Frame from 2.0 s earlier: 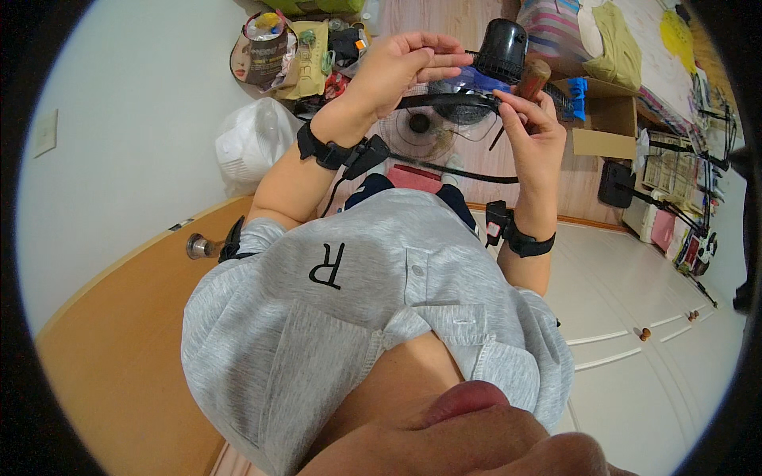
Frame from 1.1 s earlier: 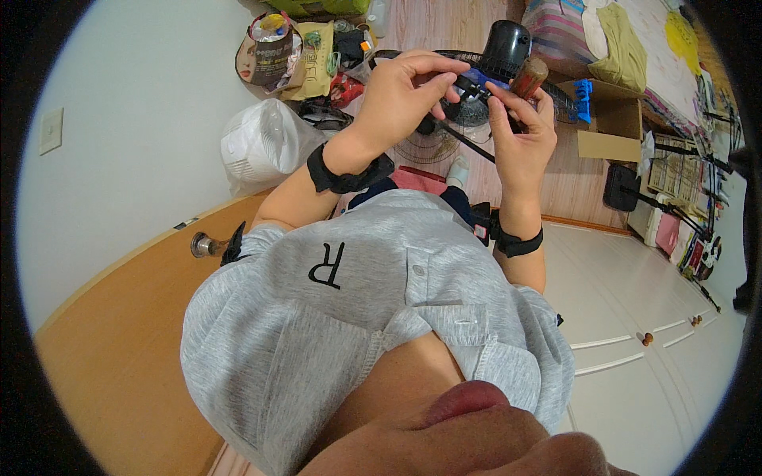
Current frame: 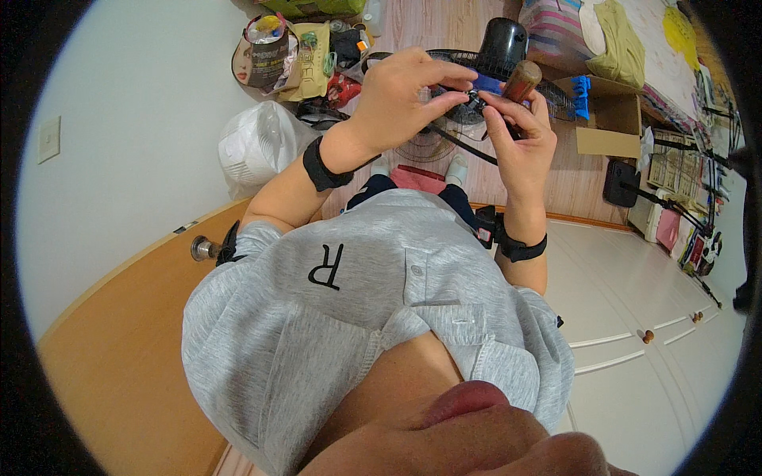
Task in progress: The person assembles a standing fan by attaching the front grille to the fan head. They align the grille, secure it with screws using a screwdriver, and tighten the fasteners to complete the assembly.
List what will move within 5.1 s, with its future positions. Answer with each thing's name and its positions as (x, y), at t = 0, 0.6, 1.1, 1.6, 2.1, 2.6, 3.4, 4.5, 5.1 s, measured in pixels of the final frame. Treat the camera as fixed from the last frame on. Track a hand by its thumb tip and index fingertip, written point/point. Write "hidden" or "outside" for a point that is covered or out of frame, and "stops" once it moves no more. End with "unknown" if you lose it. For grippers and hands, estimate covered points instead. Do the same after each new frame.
black plastic fan grille ring: (458, 112) (457, 110) (461, 110) (463, 114) (462, 115) (462, 118) (461, 128) (463, 138) (461, 132)
screwdriver with wooden handle: (518, 88) (526, 87) (527, 95) (523, 97) (526, 97) (526, 108) stops
left hand: (461, 102)/(469, 80) (458, 99)/(458, 88) (460, 105)/(463, 92) (458, 111)/(464, 99) (457, 115)/(463, 103) (460, 116)/(465, 104) (459, 126)/(466, 113) stops
right hand: (482, 113)/(486, 95) (484, 111)/(490, 101) (482, 118)/(494, 111) (481, 124)/(490, 120) (482, 129)/(493, 120) (483, 127)/(493, 117) (482, 136)/(494, 126) (485, 143)/(497, 135) (482, 138)/(494, 128)

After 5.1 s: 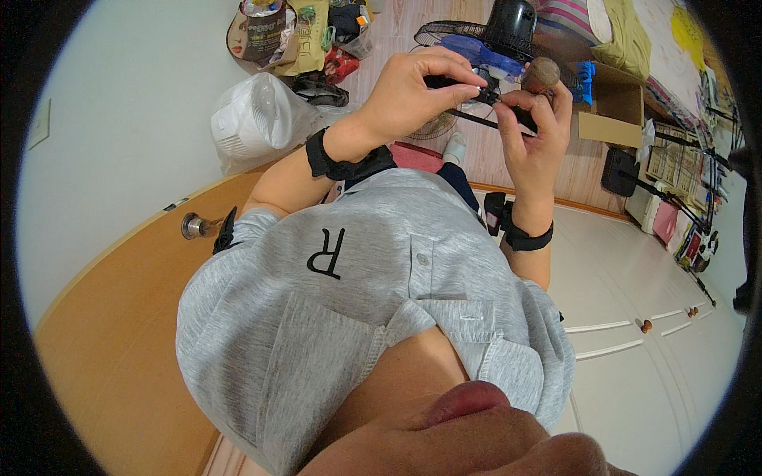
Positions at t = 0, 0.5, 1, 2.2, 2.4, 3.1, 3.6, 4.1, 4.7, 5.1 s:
black plastic fan grille ring: (472, 100) (471, 98) (474, 102) (481, 104) (482, 104) (486, 105) (496, 105) (517, 108) stops
screwdriver with wooden handle: (537, 82) (538, 82) (540, 87) (547, 87) (546, 91) (551, 92) (554, 93) (572, 95) stops
left hand: (469, 96)/(479, 84) (467, 95)/(477, 83) (471, 99)/(482, 87) (480, 104)/(491, 90) (480, 104)/(490, 90) (484, 104)/(496, 90) (501, 114)/(514, 93) (518, 112)/(529, 93) stops
right hand: (493, 108)/(506, 98) (493, 107)/(504, 98) (494, 112)/(506, 103) (502, 113)/(514, 105) (501, 115)/(515, 107) (507, 115)/(519, 107) (513, 121)/(526, 102) (536, 122)/(546, 106) (532, 120)/(541, 112) (532, 120)/(542, 112)

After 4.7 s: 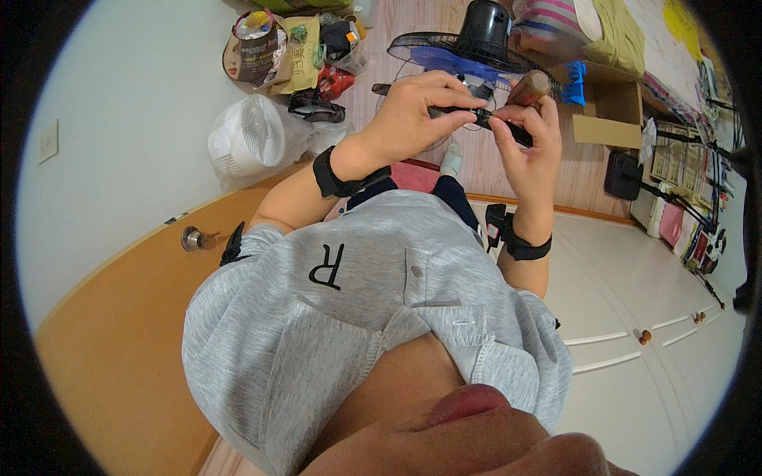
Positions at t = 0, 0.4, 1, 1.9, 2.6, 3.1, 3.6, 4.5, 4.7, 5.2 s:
black plastic fan grille ring: (464, 115) (469, 115) (456, 102) (449, 121) (447, 98) (469, 83) (470, 73) (478, 56) (476, 54) (469, 46)
screwdriver with wooden handle: (525, 93) (529, 96) (516, 93) (503, 128) (534, 139) (567, 126) (577, 113) (595, 87) (592, 81) (586, 72)
left hand: (468, 121)/(480, 104) (470, 119)/(483, 101) (458, 112)/(459, 101) (430, 112)/(438, 102) (395, 70)/(400, 58) (371, 52)/(373, 34) (374, 33)/(375, 20) (388, 26)/(385, 11) (387, 18)/(384, 4) (387, 17)/(386, 4)
right hand: (491, 125)/(500, 116) (492, 125)/(501, 115) (481, 116)/(490, 109) (486, 129)/(494, 126) (525, 130)/(530, 123) (562, 125)/(568, 107) (563, 107)/(580, 94) (581, 85)/(582, 77) (579, 82)/(580, 71) (579, 81)/(578, 60)

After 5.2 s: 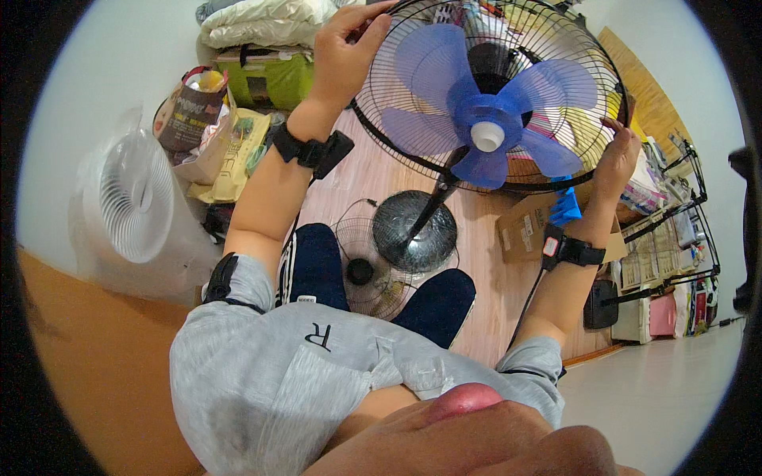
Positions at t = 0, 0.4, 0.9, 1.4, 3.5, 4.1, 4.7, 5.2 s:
black plastic fan grille ring: (489, 93) (494, 89) (499, 96) (499, 99) (501, 123) (497, 154) (491, 161) (487, 160)
screwdriver with wooden handle: (624, 121) (636, 114) (641, 120) (645, 121) (661, 127) (537, 228) (522, 227) (516, 225)
right hand: (625, 129)/(606, 117) (624, 121)/(621, 110) (627, 129)/(623, 114) (626, 124)/(630, 112) (621, 112)/(636, 100) (538, 192)/(542, 186) (527, 199)/(530, 192) (520, 199)/(522, 193)

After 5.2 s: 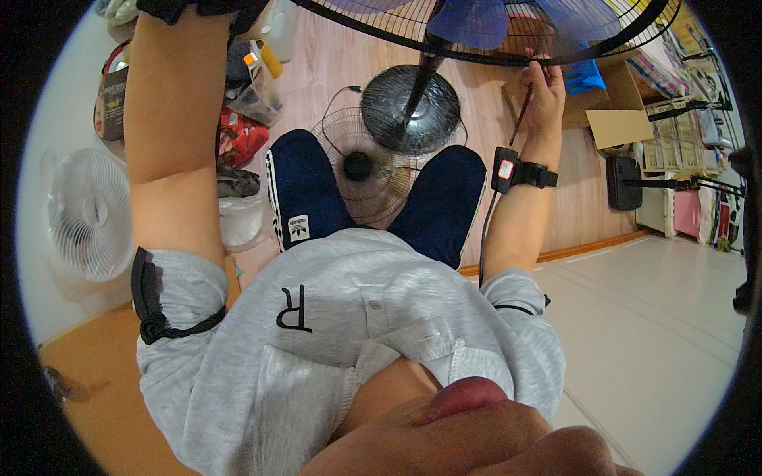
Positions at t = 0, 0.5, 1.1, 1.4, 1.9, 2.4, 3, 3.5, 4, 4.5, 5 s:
black plastic fan grille ring: (479, 17) (475, 4) outside outside outside outside outside outside outside outside outside
screwdriver with wooden handle: (530, 93) (529, 103) (551, 78) (604, 79) (625, 83) (668, 48) (655, 57) (655, 60) (654, 57) hidden hidden
right hand: (530, 62)/(532, 54) (531, 57)/(533, 58) (539, 60)/(543, 57) (617, 51)/(603, 41) (634, 47)/(631, 40) (639, 28)/(649, 33) (636, 38)/(642, 44) stops

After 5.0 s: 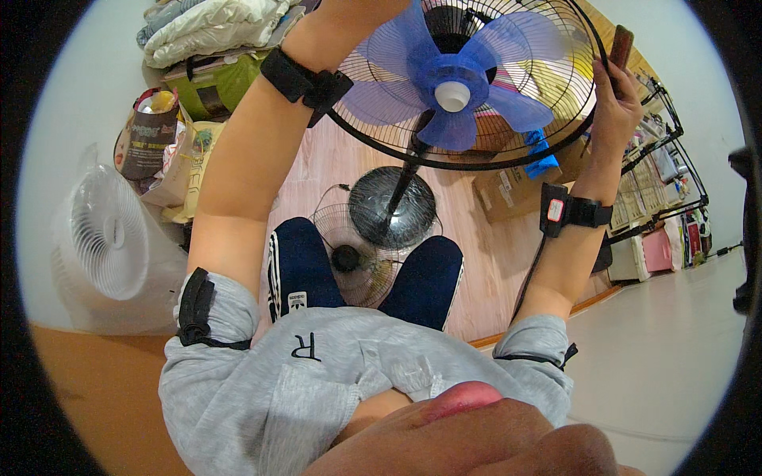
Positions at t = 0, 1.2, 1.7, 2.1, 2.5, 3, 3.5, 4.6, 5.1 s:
black plastic fan grille ring: (461, 69) (462, 90) (469, 108) (468, 113) (469, 121) (470, 126) (471, 121) (464, 120) (464, 119)
screwdriver with wooden handle: (618, 62) (574, 149) (500, 188) (491, 187) (491, 188) (459, 192) (461, 181) (476, 176) (489, 175)
right hand: (594, 63)/(599, 57) (555, 134)/(564, 131) (507, 149)/(503, 155) (502, 147)/(498, 163) (500, 149)/(495, 158) (463, 153)/(464, 160) (467, 148)/(462, 155) (488, 147)/(480, 145) (503, 146)/(498, 141)

